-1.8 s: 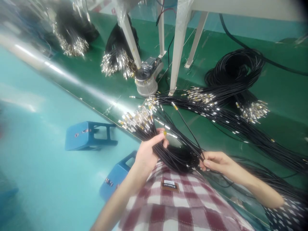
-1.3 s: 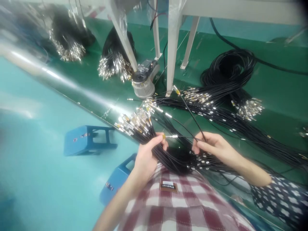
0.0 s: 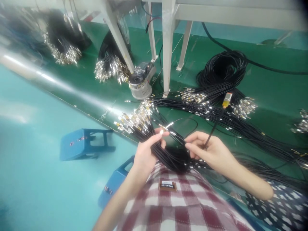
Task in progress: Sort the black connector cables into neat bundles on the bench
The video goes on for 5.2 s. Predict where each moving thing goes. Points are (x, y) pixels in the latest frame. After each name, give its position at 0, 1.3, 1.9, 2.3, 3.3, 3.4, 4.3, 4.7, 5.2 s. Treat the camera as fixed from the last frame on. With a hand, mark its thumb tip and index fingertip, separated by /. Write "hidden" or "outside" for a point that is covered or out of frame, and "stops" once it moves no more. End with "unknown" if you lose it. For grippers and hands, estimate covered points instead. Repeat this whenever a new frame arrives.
bundle of black connector cables: (151, 139) (151, 141) (151, 142) (151, 141) (155, 140) (153, 141) (150, 142) (157, 142) (158, 141)
black connector cable: (168, 126) (170, 129) (170, 130) (168, 129) (179, 141) (180, 138) (169, 136) (177, 140) (181, 143)
black connector cable: (218, 120) (174, 116) (173, 118) (185, 116) (220, 110) (227, 110) hidden hidden hidden
left hand: (162, 135)/(161, 131) (164, 136)/(164, 137) (163, 136)/(163, 136) (161, 136)/(161, 136) (171, 141)/(170, 139) (165, 138)/(167, 135) (160, 133)/(161, 143) (170, 136)/(172, 147) (176, 140)/(173, 151)
right hand: (185, 144)/(185, 145) (165, 141)/(173, 149) (166, 146)/(170, 152) (195, 167)/(189, 162) (187, 139)/(187, 151) (187, 140)/(187, 153) (228, 151)/(232, 166) (180, 139)/(176, 139) (189, 146)/(185, 145)

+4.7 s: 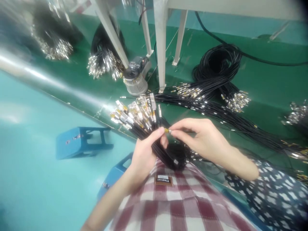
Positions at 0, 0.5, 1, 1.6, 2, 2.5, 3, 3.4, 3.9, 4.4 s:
black connector cable: (169, 131) (173, 134) (172, 133) (174, 137) stops
left hand: (162, 127)/(164, 138) (168, 132)/(165, 143) (168, 132)/(165, 141) (171, 134)/(168, 143) (172, 134)/(169, 140) (170, 134)/(167, 142) (168, 134)/(165, 140) (169, 134)/(167, 139) (171, 136)/(168, 142) (169, 132)/(166, 142)
right hand: (172, 130)/(169, 130) (181, 137)/(177, 136) (176, 135)/(176, 134) (178, 140)/(175, 141) (174, 134)/(178, 139) (185, 122)/(182, 126) (177, 135)/(177, 141) (176, 136)/(176, 143) (174, 139)/(175, 147) (175, 139)/(174, 141)

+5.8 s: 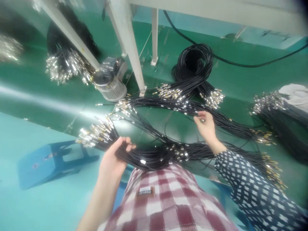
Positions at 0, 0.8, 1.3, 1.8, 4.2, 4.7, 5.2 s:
bundle of black connector cables: (117, 148) (122, 148) (120, 154) (117, 154) (118, 166) (114, 157) (119, 152)
black connector cable: hidden hidden hidden hidden hidden (139, 119) (147, 150)
left hand: (124, 137)/(124, 140) (131, 140)/(131, 135) (128, 142)/(127, 148) (123, 143)/(120, 149) (119, 151)/(117, 157) (121, 146)/(120, 151) (132, 145)/(133, 145)
right hand: (194, 118)/(196, 114) (167, 152)/(173, 160) (179, 154)/(184, 163) (152, 112)/(153, 120) (224, 136)/(225, 149) (139, 117)/(140, 119) (150, 153)/(151, 152)

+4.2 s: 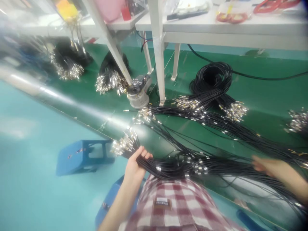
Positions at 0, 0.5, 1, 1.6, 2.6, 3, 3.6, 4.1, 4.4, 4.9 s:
bundle of black connector cables: (142, 159) (140, 150) (146, 144) (145, 149) (147, 146) stops
black connector cable: hidden (158, 123) (169, 146) (170, 151) (167, 145) (169, 146) (166, 146) (164, 145) (167, 146) (163, 145)
left hand: (143, 146)/(142, 150) (145, 142)/(144, 146) (157, 140)/(157, 140) (156, 143)/(156, 143) (162, 143)/(160, 150) (161, 142)/(160, 152) (162, 143)/(162, 152) (163, 144)/(162, 151) (159, 141)/(160, 145) (160, 143)/(160, 142)
right hand: (249, 145)/(252, 160) (158, 122)/(159, 123) (171, 150)/(172, 149) (177, 154)/(177, 158) (169, 148)/(168, 144) (175, 148)/(174, 152) (168, 145)/(170, 153) (165, 146)/(166, 154) (175, 152)/(173, 155) (164, 148)/(168, 157)

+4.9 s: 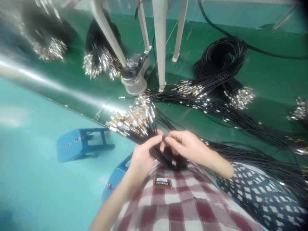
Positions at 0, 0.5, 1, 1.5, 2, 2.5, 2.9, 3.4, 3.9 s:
black connector cable: hidden hidden hidden (161, 118) (165, 105) (164, 126) (163, 130) (167, 141) (168, 143)
black connector cable: hidden hidden hidden hidden hidden (185, 129) (185, 144) (185, 148) (184, 152)
left hand: (161, 136)/(161, 135) (155, 131)/(156, 127) (147, 131)/(148, 135) (146, 129)/(145, 137) (149, 129)/(149, 136) (153, 128)/(155, 126) (155, 130)/(158, 128) (159, 134)/(160, 132) (159, 134)/(160, 132)
right hand: (165, 140)/(169, 150) (192, 147)/(189, 149) (198, 146)/(199, 148) (161, 118)/(163, 119) (177, 118)/(176, 121) (195, 144)/(194, 151) (197, 153)/(198, 160) (186, 144)/(179, 145) (188, 156)/(191, 157)

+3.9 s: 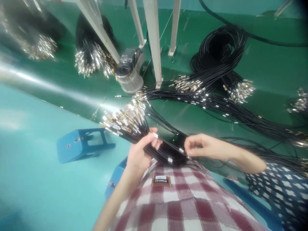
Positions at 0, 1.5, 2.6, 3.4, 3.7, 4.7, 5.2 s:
black connector cable: (182, 151) (162, 132) (164, 134) (167, 131) (165, 133) (171, 139) (168, 138)
left hand: (154, 133)/(156, 131) (157, 133)/(156, 136) (159, 135)/(157, 139) (161, 136)/(159, 141) (162, 138)/(159, 141) (161, 136)/(160, 131) (163, 136)/(161, 133)
right hand: (185, 154)/(189, 155) (161, 139)/(161, 145) (164, 140)/(170, 147) (165, 140)/(172, 148) (161, 142)/(168, 150) (174, 141)/(177, 152) (169, 138)/(171, 151)

